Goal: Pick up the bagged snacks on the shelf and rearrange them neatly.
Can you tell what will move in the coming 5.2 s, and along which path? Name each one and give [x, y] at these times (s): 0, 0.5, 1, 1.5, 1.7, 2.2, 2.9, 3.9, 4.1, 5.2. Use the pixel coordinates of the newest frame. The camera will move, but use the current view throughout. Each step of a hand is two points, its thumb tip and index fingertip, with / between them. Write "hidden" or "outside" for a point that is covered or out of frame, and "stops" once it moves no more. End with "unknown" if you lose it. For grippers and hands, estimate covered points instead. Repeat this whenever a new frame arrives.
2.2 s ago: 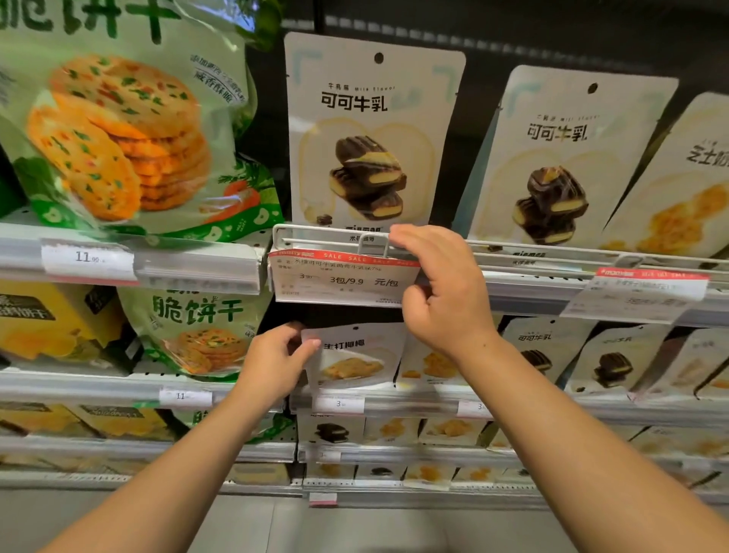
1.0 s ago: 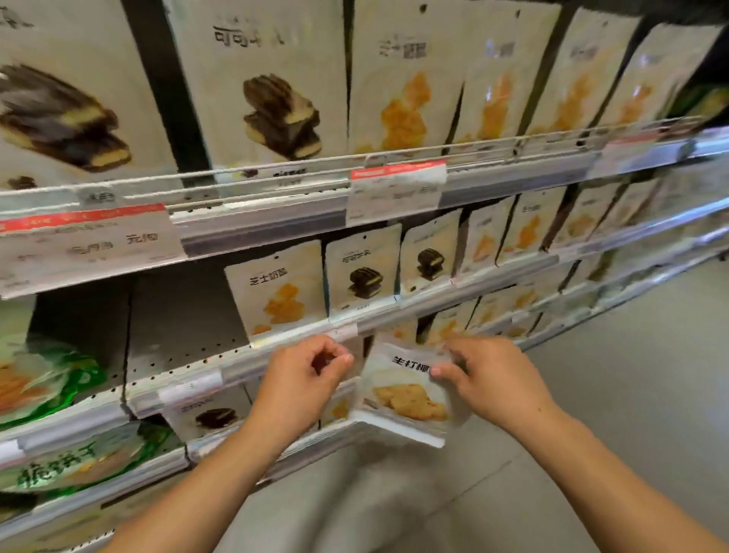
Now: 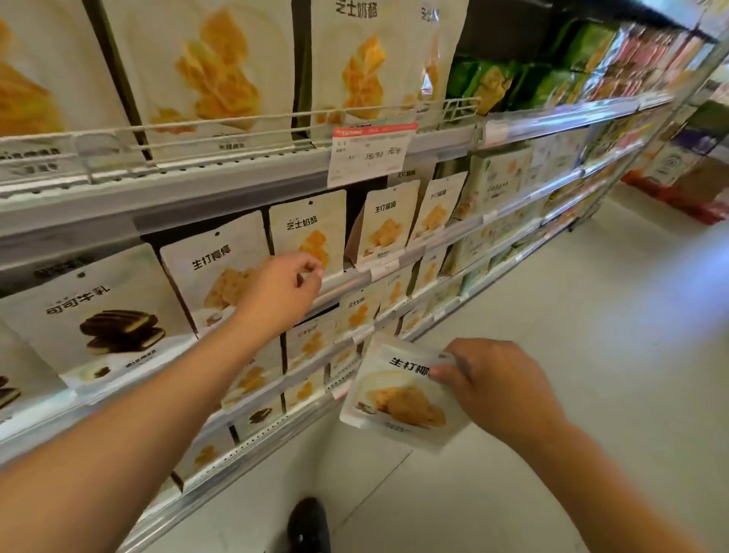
white coconut cookie pouch: [404, 393] [419, 295] [429, 271] [373, 246] [337, 243] [320, 242] stops
white cheese cookie pouch: [311, 236] [321, 241] [336, 236] [314, 307] [299, 346] [300, 363] [297, 358] outside outside outside
left hand: [323, 270]/[329, 269] [321, 215]/[311, 222] [329, 208]/[328, 209] [302, 272]/[298, 280] [283, 324]/[280, 330] [280, 348]/[280, 350] [275, 340]/[274, 348] outside outside outside
right hand: [427, 359]/[443, 372] [446, 268]/[458, 274] [451, 242]/[456, 245] [389, 217]/[397, 219] [354, 211]/[357, 212] [321, 210]/[333, 207] [317, 221]/[320, 214] outside outside outside

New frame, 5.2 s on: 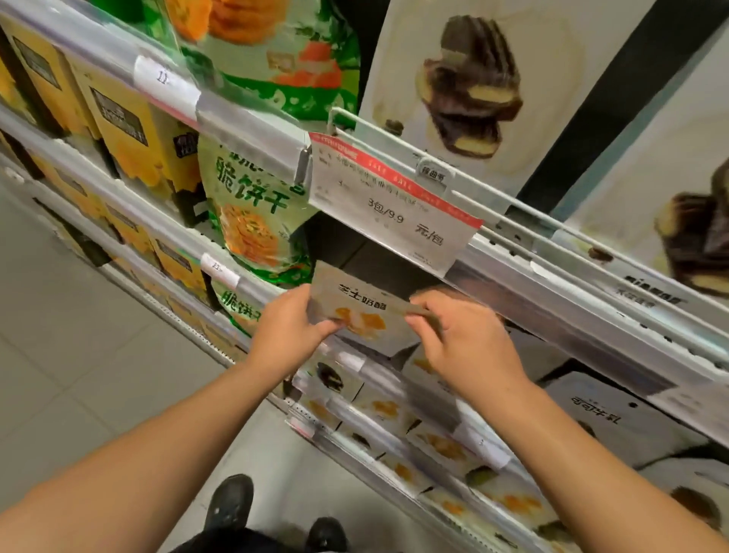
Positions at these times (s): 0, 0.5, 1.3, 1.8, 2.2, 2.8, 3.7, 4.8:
white cheese cookie pouch: [362, 310] [365, 298] [372, 296] [370, 295] hidden hidden hidden hidden
left hand: [346, 321]/[329, 302] [349, 317]/[336, 299] [346, 315]/[332, 298] [408, 415]/[400, 431] outside outside unknown
right hand: [405, 315]/[403, 314] [409, 297]/[414, 302] [416, 287]/[424, 299] outside unknown

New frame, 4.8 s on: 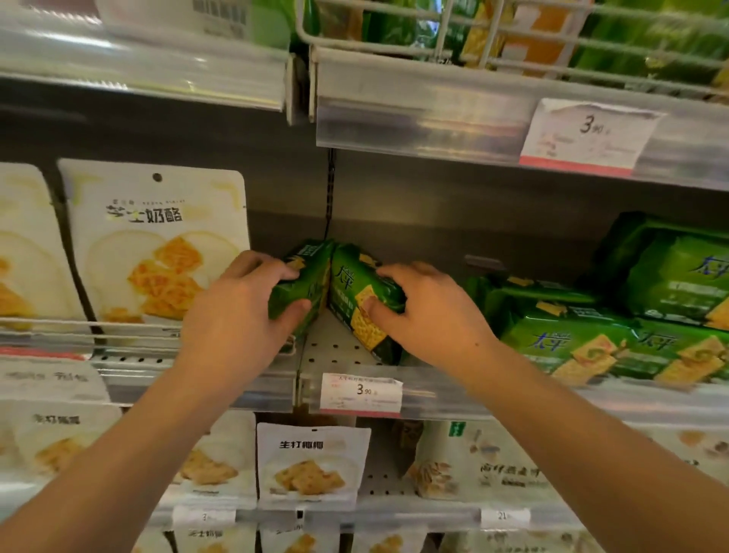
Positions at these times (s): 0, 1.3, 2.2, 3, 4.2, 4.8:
green cracker pack: [302, 283] [388, 280] [426, 283] [409, 279] stops
green cracker pack: [367, 302] [423, 332] [422, 336] [419, 326] stops
green cracker pack: [279, 23] [279, 23] [279, 23] [279, 23] [302, 1] [320, 11]
green cracker pack: [421, 28] [421, 28] [421, 28] [421, 28] [428, 20] outside
left hand: [308, 305]/[295, 276] [406, 262]/[396, 244] [440, 330]/[430, 281] [564, 59]/[544, 11] outside outside
right hand: [364, 296]/[371, 261] [531, 368]/[496, 257] [527, 361]/[502, 273] [723, 25]/[692, 34] outside outside

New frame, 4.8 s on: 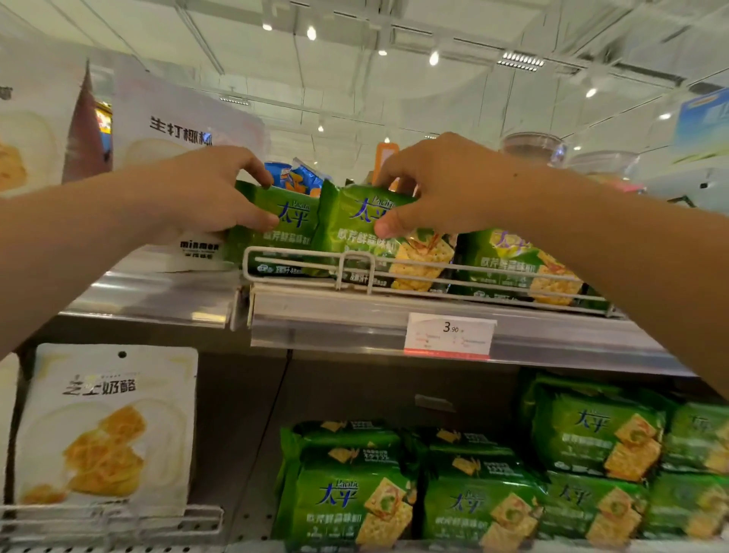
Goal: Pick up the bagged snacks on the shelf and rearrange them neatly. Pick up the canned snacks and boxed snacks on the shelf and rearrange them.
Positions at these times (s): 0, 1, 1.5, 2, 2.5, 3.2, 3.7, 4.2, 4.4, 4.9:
clear biscuit jar with pink label: [530, 157] [530, 157] [530, 157] [530, 157] [530, 157] [530, 157] [528, 183] [544, 182] [632, 139] outside
clear biscuit jar with pink label: [604, 173] [604, 173] [604, 173] [604, 173] [604, 173] [604, 173] [604, 173] [612, 194] [710, 161] outside
left hand: [280, 225]/[278, 186] [386, 237]/[382, 214] [398, 234]/[397, 211] [457, 231]/[446, 188] [515, 328]/[490, 264] [549, 312]/[483, 266] [574, 150]/[544, 143] [585, 147]/[557, 141] [678, 91]/[639, 70] outside
right hand: [366, 230]/[371, 191] [421, 245]/[412, 189] [533, 303]/[520, 266] [532, 305]/[522, 266] [608, 323]/[608, 274] [648, 315]/[640, 283] [623, 147]/[606, 132] [610, 157]/[605, 153] outside/[720, 102] outside

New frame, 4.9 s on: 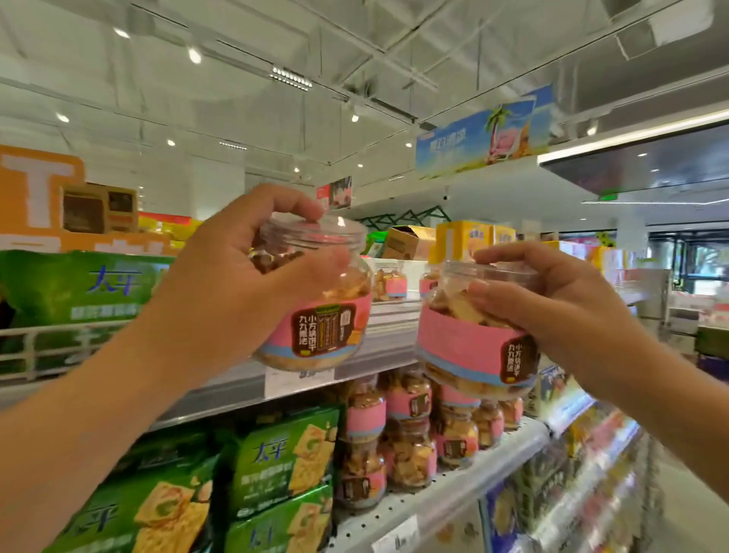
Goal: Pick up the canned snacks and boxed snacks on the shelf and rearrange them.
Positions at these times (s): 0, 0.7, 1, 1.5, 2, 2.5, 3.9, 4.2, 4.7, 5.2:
clear biscuit jar with pink label: [310, 294] [544, 334] [481, 273] [396, 278] [399, 292] [399, 290] [398, 297] stops
clear biscuit jar with pink label: [478, 331] [670, 373] [564, 300] [455, 260] [439, 290] [442, 290] [443, 280] stops
clear biscuit jar with pink label: [256, 292] [256, 292] [256, 292] [256, 292] [256, 292] [256, 292] [256, 292] [257, 292] [238, 289] [245, 297]
left hand: [344, 263]/[331, 215] [585, 314]/[548, 283] [515, 251]/[487, 234] [423, 258]/[405, 246] [431, 272]/[408, 254] [429, 290]/[414, 254] [298, 276]/[288, 248] [297, 282]/[289, 258] [257, 239]/[255, 262] [272, 270]/[277, 254]
right hand: [478, 298]/[471, 260] [693, 354]/[649, 321] [575, 281]/[557, 261] [452, 240]/[444, 224] [431, 266]/[418, 255] [433, 269]/[419, 261] [331, 261]/[316, 248] [335, 265]/[319, 260] stops

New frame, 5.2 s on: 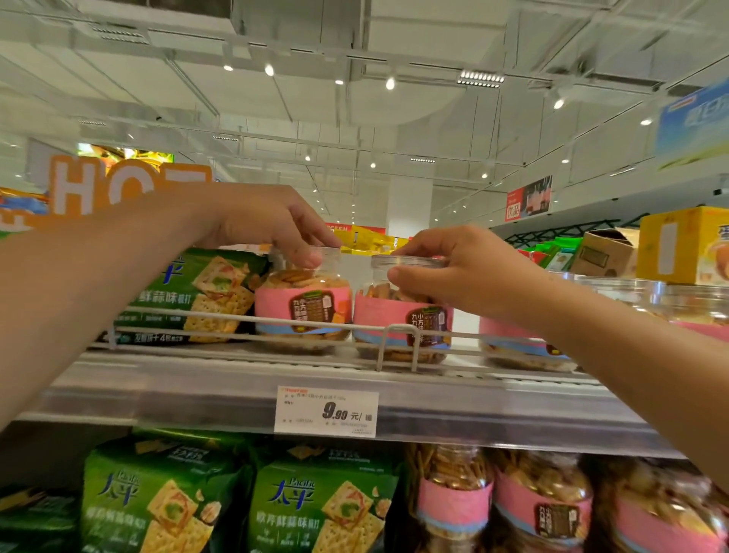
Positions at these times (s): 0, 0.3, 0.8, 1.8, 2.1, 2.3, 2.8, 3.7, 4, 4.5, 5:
clear biscuit jar with pink label: [303, 300] [303, 304] [305, 303] [571, 208] [546, 204] [536, 219] [541, 219] [515, 213] stops
clear biscuit jar with pink label: [403, 311] [404, 311] [407, 312] outside [701, 216] [645, 227] [634, 230] [624, 231] stops
left hand: [323, 270]/[344, 252] [330, 273]/[344, 252] [332, 270]/[347, 257] [672, 144]/[651, 133] [631, 153]/[626, 143] [609, 171]/[608, 165] [607, 213]/[589, 161] outside outside outside outside
right hand: [390, 269]/[390, 266] [383, 268]/[391, 269] [373, 271]/[393, 269] outside/[726, 177] [705, 160]/[703, 168] [644, 176]/[644, 182] [628, 202]/[620, 193] outside/[727, 169] outside outside outside

